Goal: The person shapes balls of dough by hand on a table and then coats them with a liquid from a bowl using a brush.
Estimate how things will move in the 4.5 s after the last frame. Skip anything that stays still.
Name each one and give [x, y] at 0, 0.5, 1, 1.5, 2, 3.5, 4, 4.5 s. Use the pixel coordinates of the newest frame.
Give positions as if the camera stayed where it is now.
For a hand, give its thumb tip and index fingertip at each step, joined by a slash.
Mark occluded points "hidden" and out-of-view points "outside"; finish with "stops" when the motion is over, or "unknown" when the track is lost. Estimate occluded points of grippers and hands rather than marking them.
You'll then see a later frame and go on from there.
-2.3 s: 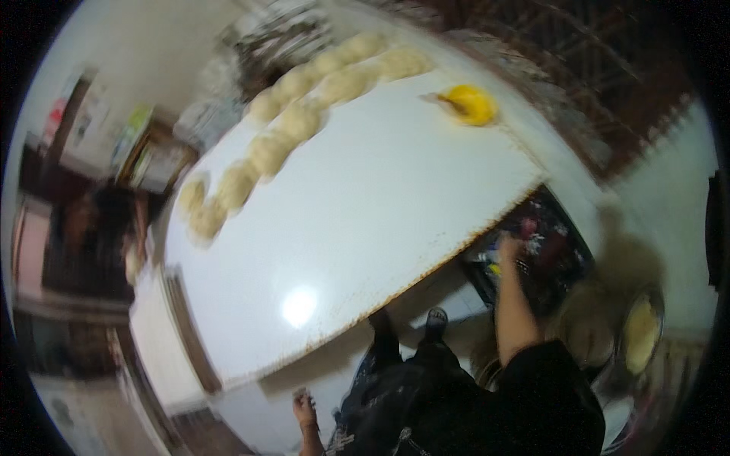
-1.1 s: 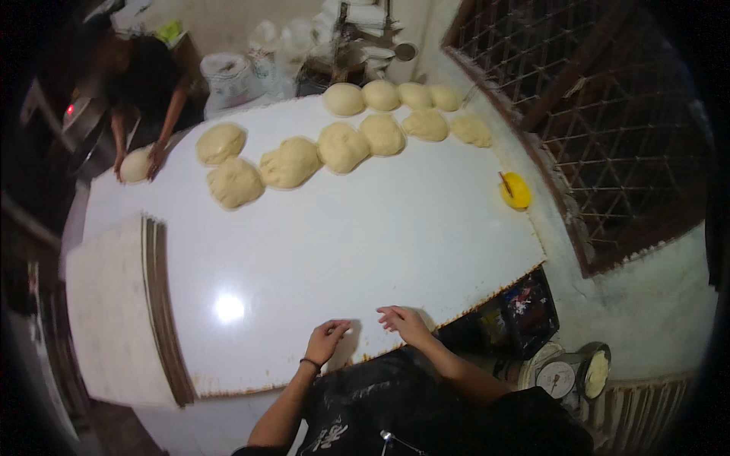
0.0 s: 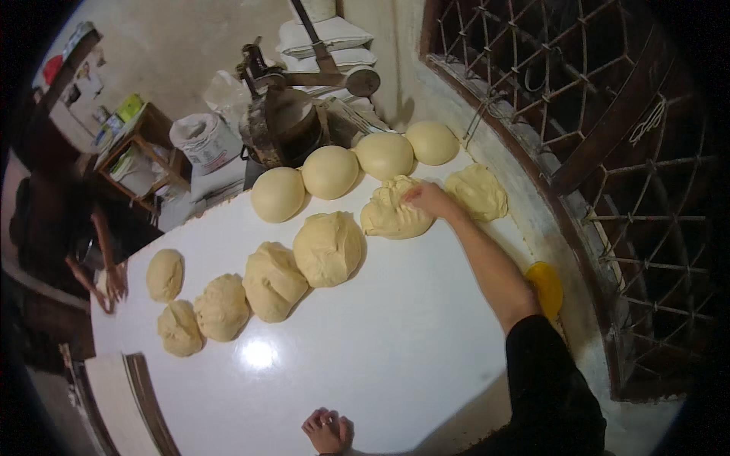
pale dough ball: [477, 192] [477, 198] [439, 430] hidden [385, 448] [400, 444] [390, 416] outside
left hand: [341, 422]/[328, 415] [341, 421]/[331, 413] [433, 431]/[425, 390] outside outside/[374, 455] [382, 431]/[366, 418] [412, 409]/[390, 390] outside
right hand: [410, 205]/[403, 189] [464, 225]/[459, 211] [460, 428]/[448, 415] unknown

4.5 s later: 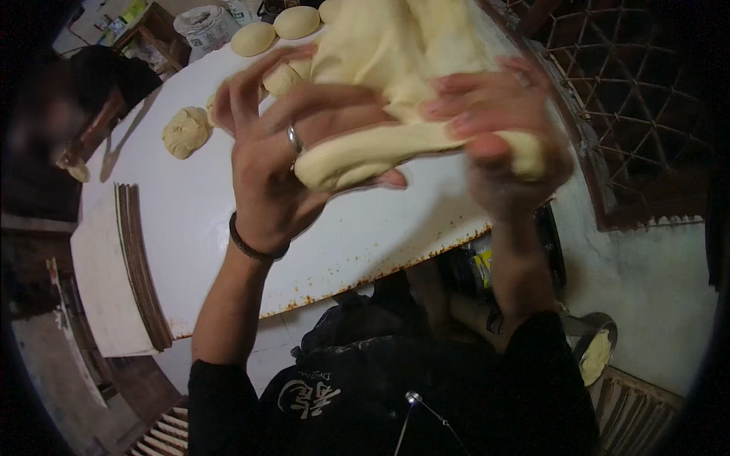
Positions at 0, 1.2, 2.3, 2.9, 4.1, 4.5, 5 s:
pale dough ball: [405, 91] [394, 166] [393, 202] [391, 158] [392, 166] [387, 167] [394, 249]
left hand: [386, 174]/[372, 125] [354, 135]/[369, 147] [352, 177]/[360, 175] [367, 102]/[377, 115] [363, 165]/[362, 156] [357, 126]/[367, 132] [372, 230]/[369, 215]
right hand: [440, 152]/[438, 122] [423, 109]/[390, 116] [433, 168]/[414, 166] [405, 91]/[385, 102] [395, 113]/[376, 123] [389, 115]/[372, 132] [382, 225]/[384, 215]

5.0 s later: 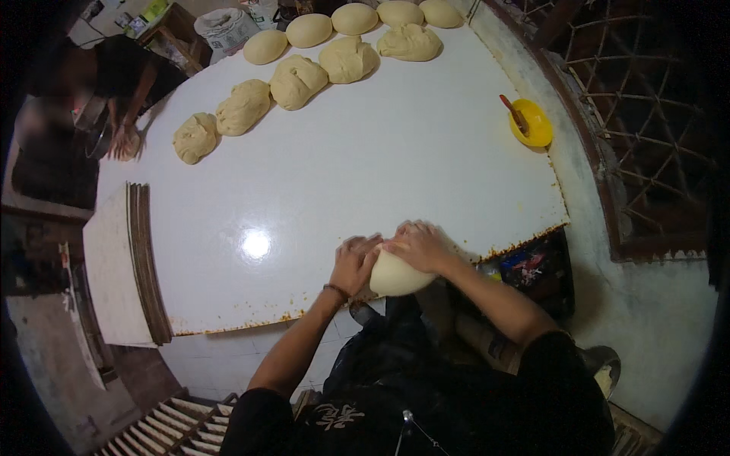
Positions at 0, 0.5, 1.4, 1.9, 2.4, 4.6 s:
pale dough ball: [400, 270] [411, 241] [464, 42] stops
pale dough ball: [409, 43] [409, 43] [409, 43] [410, 45] [458, 45] [375, 182]
left hand: [378, 249]/[377, 234] [377, 214]/[395, 203] [368, 184]/[352, 171] [365, 195]/[348, 182] [397, 159]/[356, 124] [376, 196]/[351, 179]
right hand: [389, 246]/[393, 234] [434, 209]/[407, 205] [494, 73]/[495, 74] [401, 58]/[406, 47] [483, 39]/[472, 39] [393, 176]/[390, 160]

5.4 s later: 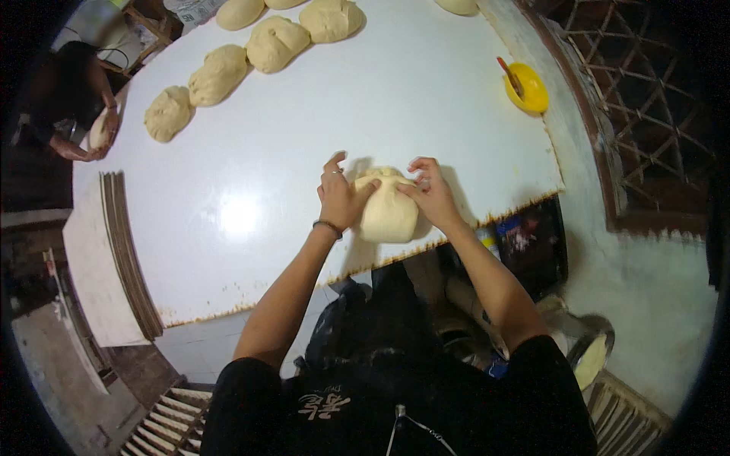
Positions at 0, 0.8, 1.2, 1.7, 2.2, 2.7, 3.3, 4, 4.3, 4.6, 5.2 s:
pale dough ball: [386, 206] [358, 205] [547, 84] [397, 217] [398, 168] [392, 119] [399, 185] [390, 115] [389, 171] [381, 245] [396, 119]
left hand: [371, 187]/[350, 166] [342, 180]/[340, 187] [407, 204]/[397, 171] [392, 187]/[385, 177] [366, 143]/[380, 150] [366, 84]/[371, 100] [352, 157]/[366, 154] [351, 77]/[367, 89] [352, 145]/[364, 153] [361, 220]/[363, 209] [356, 129]/[358, 120]
right hand: [398, 191]/[411, 172] [356, 192]/[355, 170] [469, 183]/[545, 136] [392, 248]/[396, 220] [418, 144]/[398, 153] [399, 76]/[381, 96] [450, 155]/[429, 149] [387, 72]/[373, 84] [382, 134]/[367, 146] [372, 210]/[369, 200] [408, 94]/[385, 95]

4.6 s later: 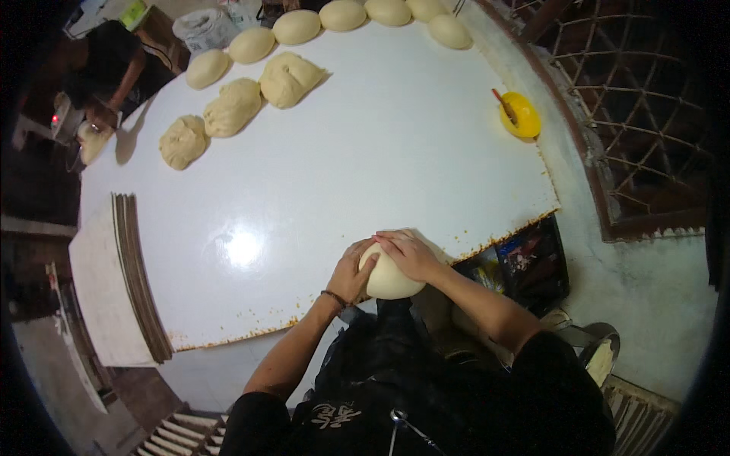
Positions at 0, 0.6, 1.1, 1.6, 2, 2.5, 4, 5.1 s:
pale dough ball: [394, 271] [399, 172] [394, 166] [398, 270] [399, 230] [437, 91] [410, 32] [410, 32]
pale dough ball: [291, 80] [291, 80] [291, 80] [291, 80] [291, 80] [291, 80] [360, 258] [356, 216]
left hand: [374, 250]/[374, 239] [368, 165]/[369, 156] [364, 129]/[374, 138] [381, 245]/[383, 236] [358, 207]/[377, 200] [296, 130]/[306, 121] [353, 240]/[300, 162] [403, 229]/[390, 191]
right hand: [384, 240]/[380, 231] [413, 130]/[392, 131] [394, 117]/[378, 130] [392, 254]/[393, 237] [440, 198]/[409, 199] [470, 81]/[446, 65] [349, 235]/[344, 208] [388, 158]/[384, 162]

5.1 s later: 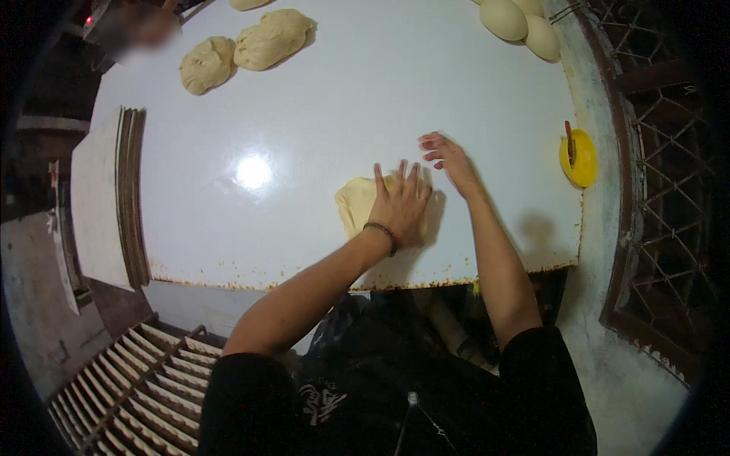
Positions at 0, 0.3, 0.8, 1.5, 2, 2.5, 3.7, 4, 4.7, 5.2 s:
pale dough ball: [376, 209] [374, 217] [614, 201] [378, 233] [364, 223] [671, 286] [402, 158] [398, 161] [365, 248] [426, 165]
left hand: [421, 232]/[421, 186] [386, 180]/[374, 182] [397, 213]/[537, 289] [376, 199]/[355, 167] [386, 198]/[374, 190] [308, 330]/[73, 375] [365, 129]/[366, 138] [378, 117]/[394, 133] [339, 214]/[351, 215] [374, 176]/[379, 163]
right hand: [431, 148]/[424, 149] [397, 195]/[405, 174] [500, 327]/[644, 354] [392, 207]/[395, 184] [402, 210]/[401, 192] unknown

